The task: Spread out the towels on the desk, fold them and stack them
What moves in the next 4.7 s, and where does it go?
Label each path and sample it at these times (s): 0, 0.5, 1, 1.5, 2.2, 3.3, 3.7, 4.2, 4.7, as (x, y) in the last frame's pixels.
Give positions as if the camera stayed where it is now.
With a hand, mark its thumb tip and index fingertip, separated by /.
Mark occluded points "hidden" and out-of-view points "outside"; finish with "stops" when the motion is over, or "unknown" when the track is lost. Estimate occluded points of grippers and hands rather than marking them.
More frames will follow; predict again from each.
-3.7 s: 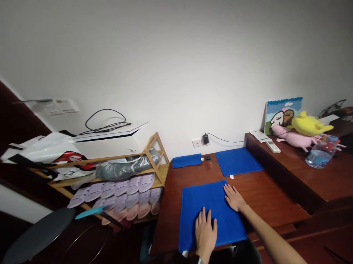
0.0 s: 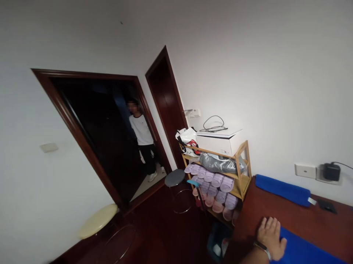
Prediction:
square blue towel: (314, 255) outside outside outside outside outside outside outside outside

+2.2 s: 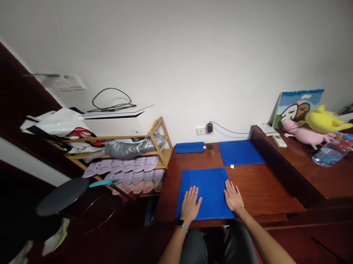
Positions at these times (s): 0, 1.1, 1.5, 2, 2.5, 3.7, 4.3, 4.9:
square blue towel: (206, 193) (205, 197) (205, 197) (207, 192) (207, 193) (204, 192) (205, 196) (229, 234)
left hand: (201, 198)/(200, 187) (226, 205)/(227, 197) (230, 204)/(232, 194) (194, 189)/(195, 180) (204, 183)/(205, 175) (191, 198)/(194, 186) (173, 223)/(183, 217) (176, 210)/(180, 207)
right hand: (225, 190)/(225, 181) (205, 241)/(204, 233) (206, 238)/(206, 231) (228, 180)/(226, 174) (222, 174)/(223, 167) (225, 196)/(223, 184) (240, 220)/(229, 211) (289, 213)/(281, 203)

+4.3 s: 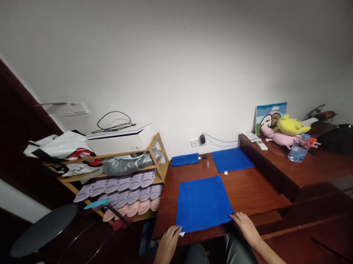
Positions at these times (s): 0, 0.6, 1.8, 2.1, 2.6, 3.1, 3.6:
square blue towel: (204, 202) (220, 217) (230, 156) (230, 159) stops
long blue towel: (185, 159) (185, 159) (185, 159) (185, 159) (185, 159) (184, 161) (191, 183)
left hand: (174, 235)/(184, 228) (178, 208)/(180, 205) (219, 168)/(222, 169) (218, 174)/(221, 171) (178, 188)/(180, 183) (178, 190)/(180, 184) (183, 194)/(185, 187)
right hand: (238, 222)/(227, 216) (266, 197)/(261, 191) (251, 161)/(248, 160) (253, 168)/(250, 165) (221, 169)/(218, 169) (195, 166)/(192, 166) (200, 200)/(197, 200)

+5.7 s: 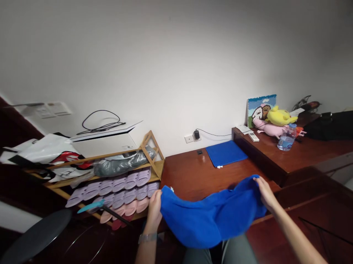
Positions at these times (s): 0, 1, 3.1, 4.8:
long blue towel: (211, 216) (207, 165) (211, 190) (208, 189)
left hand: (161, 190)/(161, 192) (147, 182)/(145, 183) (162, 197)/(165, 194) (176, 189)/(174, 181)
right hand: (253, 177)/(251, 179) (260, 161)/(260, 160) (248, 190)/(247, 186) unknown

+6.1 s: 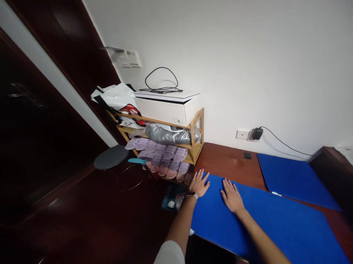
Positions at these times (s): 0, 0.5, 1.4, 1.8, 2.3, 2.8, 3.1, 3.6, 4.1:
left hand: (208, 182)/(209, 172) (207, 180)/(209, 171) (206, 179)/(206, 169) (207, 178)/(206, 169) (212, 184)/(213, 175) (211, 183)/(212, 174) (212, 181)/(212, 173) (202, 215)/(206, 202) (203, 214)/(206, 201)
right hand: (223, 190)/(224, 180) (309, 216)/(312, 208) (310, 214)/(315, 207) (311, 214)/(315, 207) (238, 193)/(236, 182) (308, 216)/(314, 209) (310, 213)/(315, 208) (221, 215)/(222, 200) outside/(333, 250)

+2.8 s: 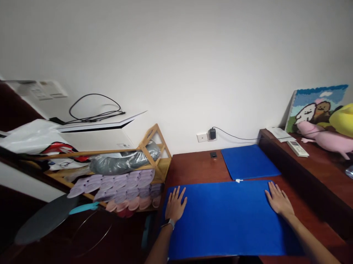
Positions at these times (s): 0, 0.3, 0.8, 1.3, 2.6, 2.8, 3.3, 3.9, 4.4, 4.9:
long blue towel: (229, 219) (229, 215) (231, 217) (228, 214) (237, 251) (237, 251) (233, 224) (233, 217) (234, 219) (230, 218)
left hand: (185, 198)/(185, 188) (185, 196)/(184, 187) (178, 240)/(180, 223) (178, 237)/(180, 221) (219, 238)/(218, 219) (222, 242)/(219, 223) (182, 231)/(185, 218) (175, 237)/(176, 221) (177, 237)/(177, 220) (178, 235)/(176, 219)
right hand: (267, 192)/(270, 184) (267, 189)/(270, 183) (194, 230)/(195, 212) (292, 237)/(286, 213) outside outside (250, 246)/(244, 235) (278, 225)/(276, 208) (278, 229)/(275, 207) unknown

